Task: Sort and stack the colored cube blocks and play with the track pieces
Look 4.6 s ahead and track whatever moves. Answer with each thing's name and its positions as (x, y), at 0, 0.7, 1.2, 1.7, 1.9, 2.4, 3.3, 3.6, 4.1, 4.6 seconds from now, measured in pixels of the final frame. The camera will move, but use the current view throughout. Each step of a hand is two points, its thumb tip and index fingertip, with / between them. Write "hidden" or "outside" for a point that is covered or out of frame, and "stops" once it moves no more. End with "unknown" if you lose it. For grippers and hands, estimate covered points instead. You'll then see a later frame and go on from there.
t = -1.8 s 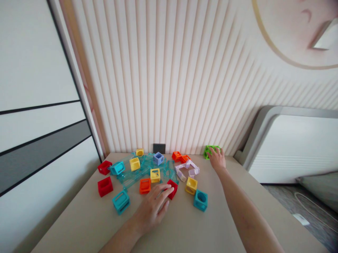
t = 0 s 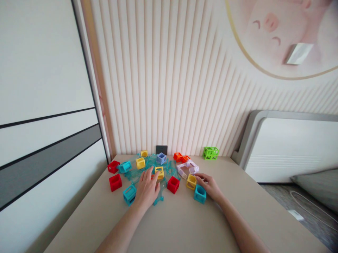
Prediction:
yellow cube block: (191, 182) (189, 183) (188, 178) (184, 180) (183, 181) (184, 183) (185, 181) (185, 182) (190, 177) (193, 174)
teal cube block: (200, 194) (197, 196) (192, 194) (191, 191) (191, 192) (192, 194) (193, 196) (191, 195) stops
left hand: (156, 182)/(159, 172) (165, 186)/(170, 178) (166, 190)/(172, 181) (180, 205)/(190, 195) (181, 205)/(189, 195) (181, 203)/(188, 199) (183, 207)/(192, 199) stops
right hand: (196, 176)/(193, 176) (192, 179)/(190, 181) (193, 179)/(190, 177) (189, 183)/(188, 181) (188, 184)/(187, 179) (188, 184)/(185, 179) (190, 175)/(189, 179) (190, 175)/(188, 178) (194, 172)/(190, 173) (198, 171)/(195, 171)

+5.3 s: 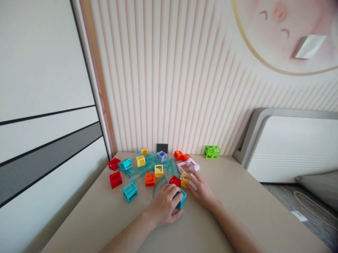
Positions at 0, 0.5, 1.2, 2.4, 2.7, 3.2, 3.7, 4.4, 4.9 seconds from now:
teal cube block: (181, 199) (181, 202) (159, 197) (169, 180) (176, 166) (175, 171) (173, 173) (169, 176) (166, 181)
teal cube block: (130, 191) (130, 191) (130, 191) (149, 166) (158, 168) (160, 177) (161, 179) (160, 169) (164, 169)
left hand: (183, 212)/(184, 197) (178, 210)/(183, 207) (154, 197)/(156, 191) (149, 168)/(145, 157) (158, 171)/(156, 160) (159, 181)/(160, 167) (160, 183)/(161, 169) (157, 172)/(152, 165) (162, 177)/(158, 165)
right hand: (187, 184)/(183, 178) (181, 184)/(174, 177) (161, 205)/(158, 190) (169, 185)/(172, 172) (176, 168)/(180, 161) (177, 173)/(178, 166) (174, 175)/(176, 168) (169, 180)/(171, 167) (168, 180)/(167, 172)

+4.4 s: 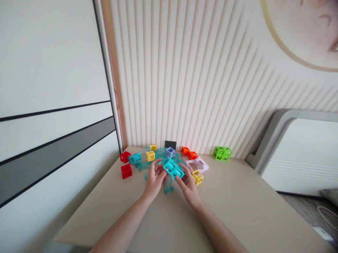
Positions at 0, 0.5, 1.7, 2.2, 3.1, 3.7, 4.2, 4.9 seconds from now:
teal cube block: (177, 173) (174, 177) (177, 181) (174, 184) (173, 187) stops
teal cube block: (168, 165) (172, 166) (175, 169) (172, 172) (170, 176) (170, 175) (170, 172) (168, 175)
teal cube block: (135, 159) (135, 159) (135, 159) (136, 158) (140, 157) (144, 147) (159, 158) (160, 161)
left hand: (166, 168)/(161, 161) (170, 173)/(166, 161) (154, 155)/(156, 150) (139, 156)/(137, 157) (140, 153)/(140, 159) (142, 146)/(142, 142) (155, 159)/(159, 158) (156, 161)/(162, 162)
right hand: (177, 176)/(180, 165) (175, 177)/(175, 169) (180, 175)/(178, 172) (178, 179)/(176, 173) (176, 182)/(174, 175) stops

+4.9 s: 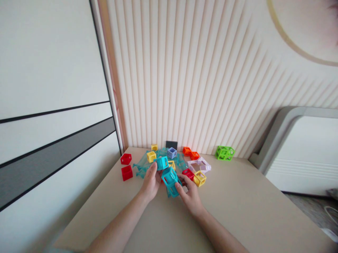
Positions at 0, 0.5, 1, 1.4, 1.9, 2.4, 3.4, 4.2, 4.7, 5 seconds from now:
teal cube block: (174, 188) (178, 185) (174, 191) (174, 197) (173, 195) (170, 191) (173, 196) (174, 192) (180, 195) (179, 194)
teal cube block: (170, 177) (174, 174) (172, 178) (171, 182) (170, 181) (170, 179) (175, 186) (175, 183) (179, 186) (178, 186)
teal cube block: (162, 163) (168, 164) (168, 165) (166, 168) (166, 167) (170, 166) (177, 172) stops
left hand: (157, 162)/(164, 163) (162, 167)/(166, 161) (164, 171)/(167, 164) (163, 175)/(169, 172) (163, 172)/(171, 171) (169, 172)/(170, 167) (176, 180)/(177, 170) (173, 179)/(170, 168) (174, 183)/(175, 172) (174, 182)/(175, 172)
right hand: (175, 183)/(175, 176) (180, 178)/(177, 174) (176, 184)/(173, 179) (178, 186)/(173, 189) (176, 185)/(171, 185) (178, 182)/(178, 172) (180, 183)/(179, 175) (179, 184)/(180, 173) stops

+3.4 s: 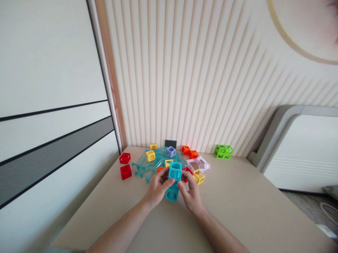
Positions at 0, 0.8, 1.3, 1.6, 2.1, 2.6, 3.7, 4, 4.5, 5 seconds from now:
left hand: (175, 179)/(175, 169) (172, 178)/(168, 167) (173, 181)/(173, 171) (173, 181)/(174, 170) (173, 180)/(174, 170) (175, 182)/(175, 169) (163, 171)/(162, 175) (163, 172)/(161, 177) stops
right hand: (178, 181)/(178, 173) (177, 183)/(179, 172) (180, 182)/(180, 170) (180, 182)/(180, 170) (180, 182)/(180, 171) (185, 175)/(179, 169) (175, 186)/(172, 179) (176, 188)/(171, 181) (176, 188)/(171, 180) (174, 191)/(171, 177)

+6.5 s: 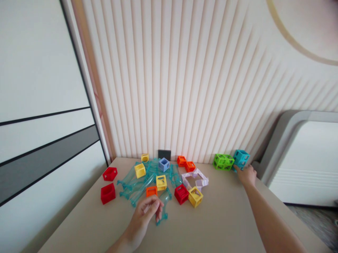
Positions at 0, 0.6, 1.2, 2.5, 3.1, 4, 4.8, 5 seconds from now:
yellow cube block: (195, 197) (195, 197) (195, 195) (191, 208) (196, 206) (185, 208) (156, 191) (149, 186)
red cube block: (181, 194) (181, 194) (181, 194) (179, 204) (181, 202) (178, 199) stops
left hand: (159, 201)/(162, 210) (165, 216)/(170, 218) (167, 220)/(169, 225) (156, 187)/(159, 177) (184, 225)/(189, 208) (182, 218)/(181, 209) (152, 188)/(155, 186) (146, 182)/(149, 181)
right hand: (236, 164)/(245, 163) (200, 186)/(195, 182) (189, 199)/(184, 192) (188, 204)/(183, 200) (191, 199)/(186, 197) (187, 203)/(183, 185) (180, 205)/(175, 196) (174, 198)/(169, 188)

